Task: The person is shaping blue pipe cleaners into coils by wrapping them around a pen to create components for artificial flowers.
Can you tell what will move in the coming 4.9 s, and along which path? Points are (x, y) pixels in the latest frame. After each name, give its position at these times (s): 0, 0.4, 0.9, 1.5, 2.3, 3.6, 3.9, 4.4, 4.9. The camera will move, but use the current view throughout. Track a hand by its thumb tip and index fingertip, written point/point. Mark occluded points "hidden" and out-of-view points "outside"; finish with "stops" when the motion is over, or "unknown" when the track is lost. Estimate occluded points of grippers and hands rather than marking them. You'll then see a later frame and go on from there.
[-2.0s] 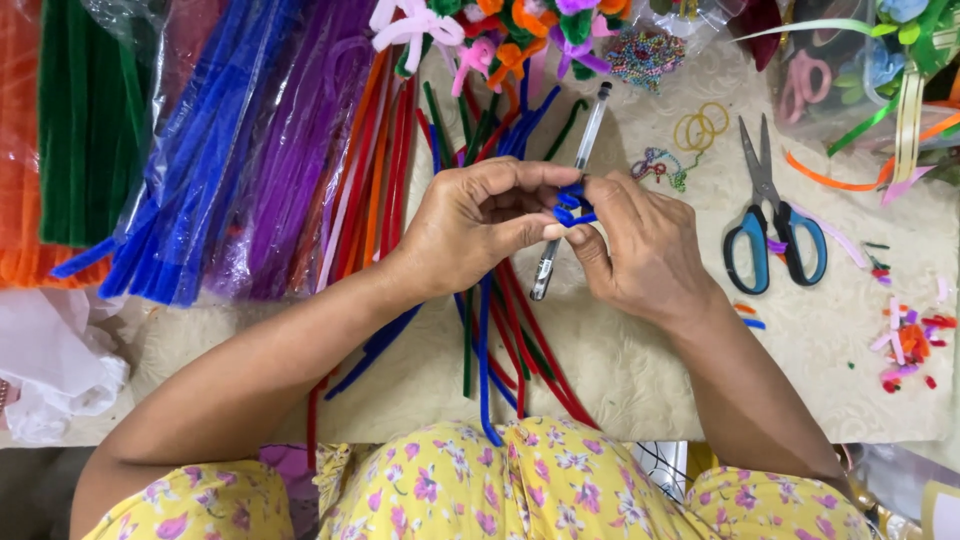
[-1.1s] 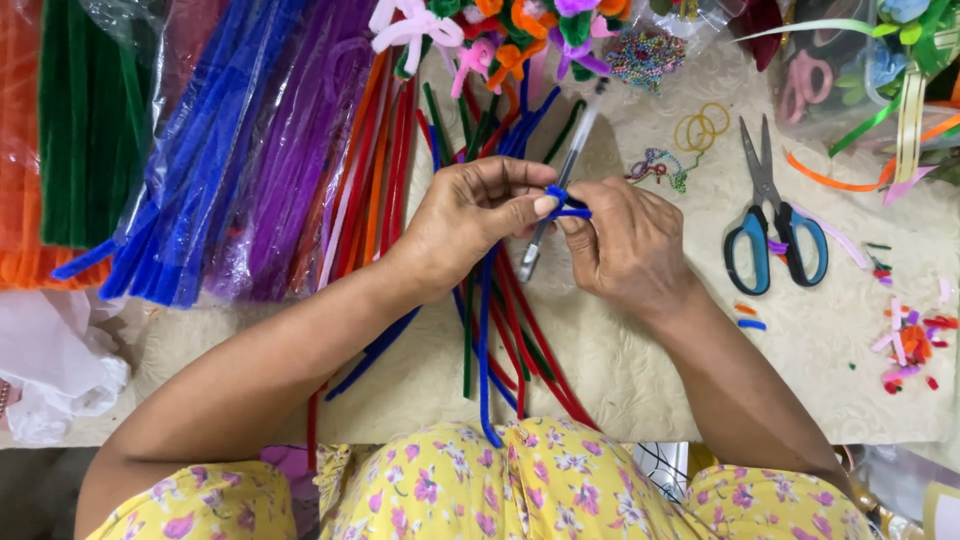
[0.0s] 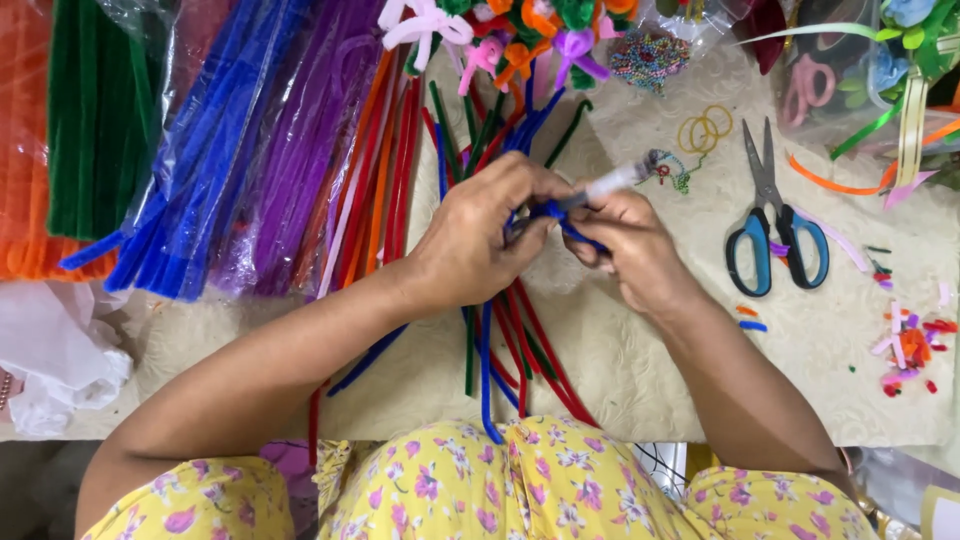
blue pipe cleaner: (555, 214) (562, 222) (548, 198) (563, 212) (573, 201) (587, 183) (578, 163) (563, 122) (574, 130)
clear pen with black tip: (578, 199) (583, 216) (566, 175) (594, 194) (600, 176) hidden (556, 211) stops
left hand: (555, 219)/(573, 190) (554, 217)/(574, 202) (546, 209)/(556, 175) (561, 221)/(580, 180) (555, 245)/(572, 146) (585, 201)/(628, 142) (586, 184)/(611, 127) (544, 125)/(575, 72) (551, 139)/(579, 100)
right hand: (574, 216)/(563, 221) (587, 228)/(561, 220) (567, 211)/(566, 213) (561, 222)/(558, 246) (556, 220)/(552, 208) (593, 205)/(583, 216) (601, 181)/(616, 226) (643, 137)/(618, 120) (734, 102)/(711, 109)

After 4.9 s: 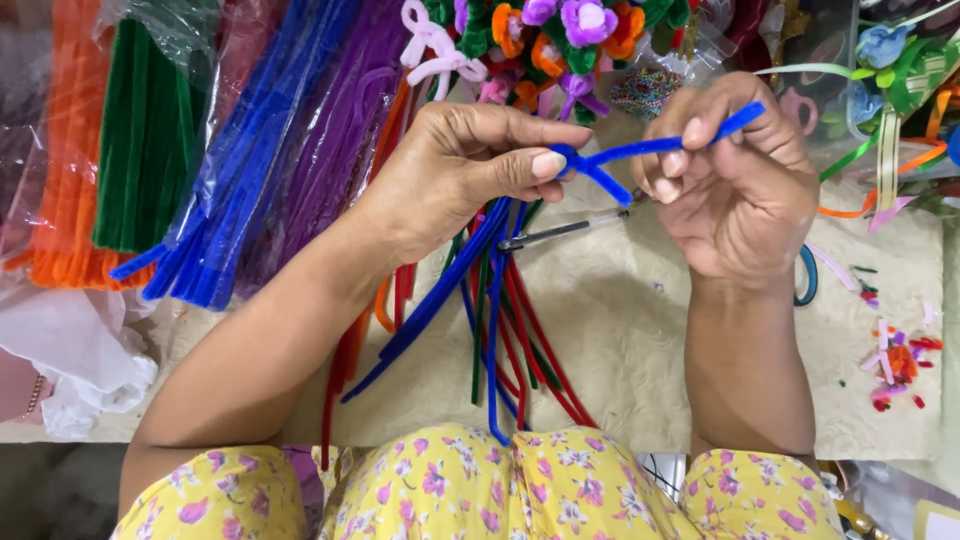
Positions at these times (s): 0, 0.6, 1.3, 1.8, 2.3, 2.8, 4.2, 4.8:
blue pipe cleaner: (578, 160) (577, 180) (586, 204) (582, 178) (585, 189) (582, 181) (584, 133) (594, 164)
left hand: (558, 168)/(582, 134) (565, 174)/(586, 137) (580, 201)/(594, 182) (574, 175)/(577, 158) (580, 184)/(584, 165) (576, 181)/(583, 148) (571, 147)/(566, 127) (596, 139)/(599, 134)
right hand: (715, 140)/(697, 145) (673, 140)/(655, 155) (606, 185)/(621, 210) (602, 168)/(614, 167) (602, 166)/(604, 171) (596, 169)/(598, 172) (568, 180)/(557, 178) (609, 234)/(607, 261)

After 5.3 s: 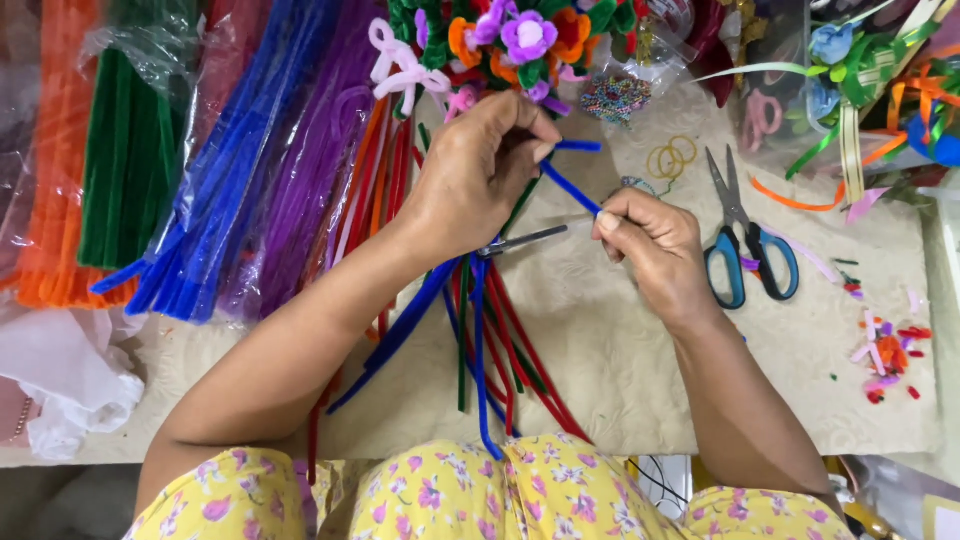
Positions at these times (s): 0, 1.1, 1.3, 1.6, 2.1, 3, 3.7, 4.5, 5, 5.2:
blue pipe cleaner: (552, 162) (557, 164) (563, 163) (597, 119) (599, 142) (606, 167) (597, 132) (599, 156) (600, 152) (592, 151)
left hand: (540, 144)/(549, 143) (546, 182)/(564, 146) (571, 176)/(577, 148) (597, 135)/(598, 107) (575, 144)/(601, 142) (610, 170)/(617, 144) (599, 142)/(601, 132) (585, 154)/(602, 133) (595, 159)/(603, 138) (588, 160)/(594, 148)
right hand: (602, 217)/(601, 241) (623, 212)/(641, 165) (568, 186)/(585, 138) (595, 148)/(614, 111) (612, 136)/(612, 153) (621, 172)/(600, 178) (603, 158)/(590, 177) (625, 151)/(619, 159) (634, 156)/(624, 152) (621, 153)/(617, 150)

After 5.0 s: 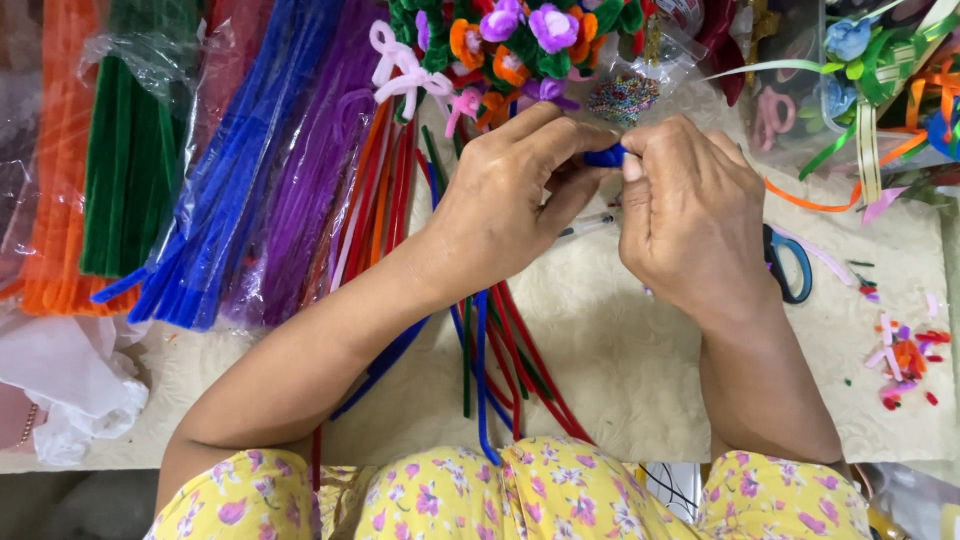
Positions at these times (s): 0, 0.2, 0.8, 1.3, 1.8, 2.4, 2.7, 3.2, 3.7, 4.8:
left hand: (600, 163)/(608, 142) (592, 165)/(598, 151) (592, 164)/(607, 149) (582, 164)/(606, 135) (605, 177)/(618, 144) (609, 159)/(611, 138) (608, 160)/(612, 129) (597, 151)/(607, 132) (601, 164)/(614, 133) (619, 170)/(595, 148)
right hand: (640, 159)/(630, 155) (627, 156)/(623, 153) (623, 151)/(616, 160) (622, 149)/(617, 168) (631, 162)/(625, 167) (628, 147)/(618, 162) (626, 141)/(620, 156) (660, 124)/(651, 132) (635, 152)/(636, 165) (649, 160)/(634, 143)

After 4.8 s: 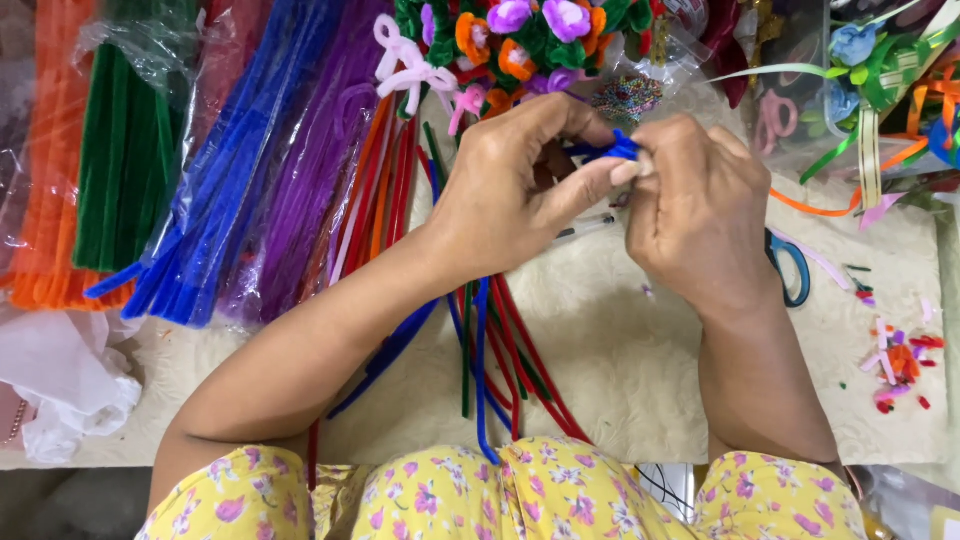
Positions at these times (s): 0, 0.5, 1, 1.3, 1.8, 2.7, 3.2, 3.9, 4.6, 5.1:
blue pipe cleaner: (618, 148) (594, 160) (595, 180) (588, 181) (593, 180) (623, 177) (616, 165) (617, 173) (621, 229) (600, 244)
left hand: (628, 170)/(603, 148) (583, 173)/(584, 157) (600, 148)/(584, 184) (598, 150)/(600, 166) (608, 150)/(600, 147) (618, 181)/(623, 165) (606, 156)/(600, 151) (605, 156)/(591, 161) (610, 212)/(640, 207) (591, 222)/(604, 218)
right hand: (655, 161)/(641, 144) (635, 167)/(618, 165) (641, 168)/(617, 160) (615, 164)/(619, 158) (624, 162)/(623, 170) (617, 185)/(618, 214) (622, 169)/(605, 175) (623, 174)/(603, 174) (633, 220)/(630, 241) (615, 238)/(612, 247)

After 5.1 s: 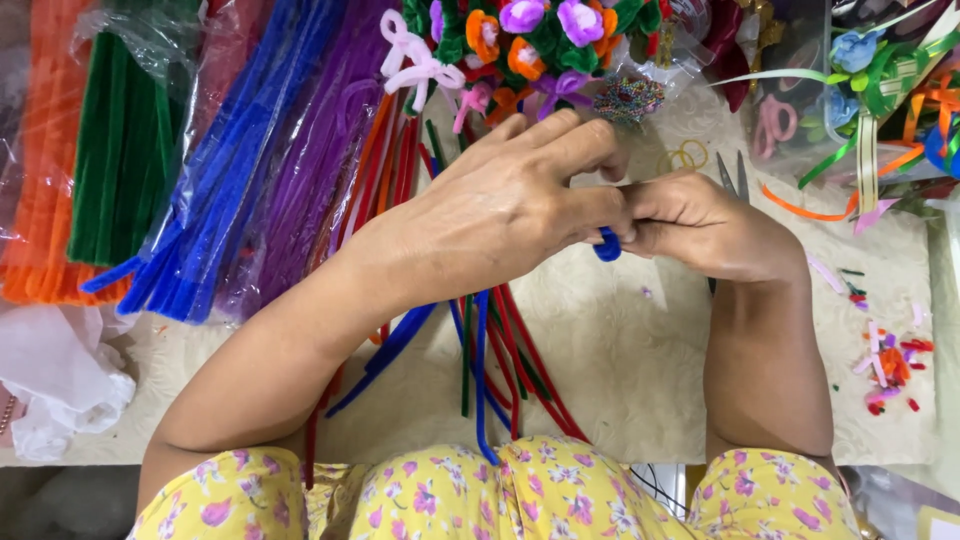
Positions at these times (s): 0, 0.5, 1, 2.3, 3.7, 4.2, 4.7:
blue pipe cleaner: (607, 245) (609, 220) (609, 224) (620, 184) (616, 167) (611, 186) (613, 162)
left hand: (602, 222)/(615, 219) (593, 202)/(603, 201) (594, 211)/(590, 208) (602, 177)/(639, 159) (616, 148)/(622, 153) (622, 195)/(619, 178) (611, 138)/(600, 151)
right hand: (621, 239)/(618, 248) (613, 212)/(594, 221) (608, 217)/(630, 236) (637, 179)/(640, 186) (642, 159)/(638, 166) (643, 191)/(634, 178) (631, 167)/(633, 164)

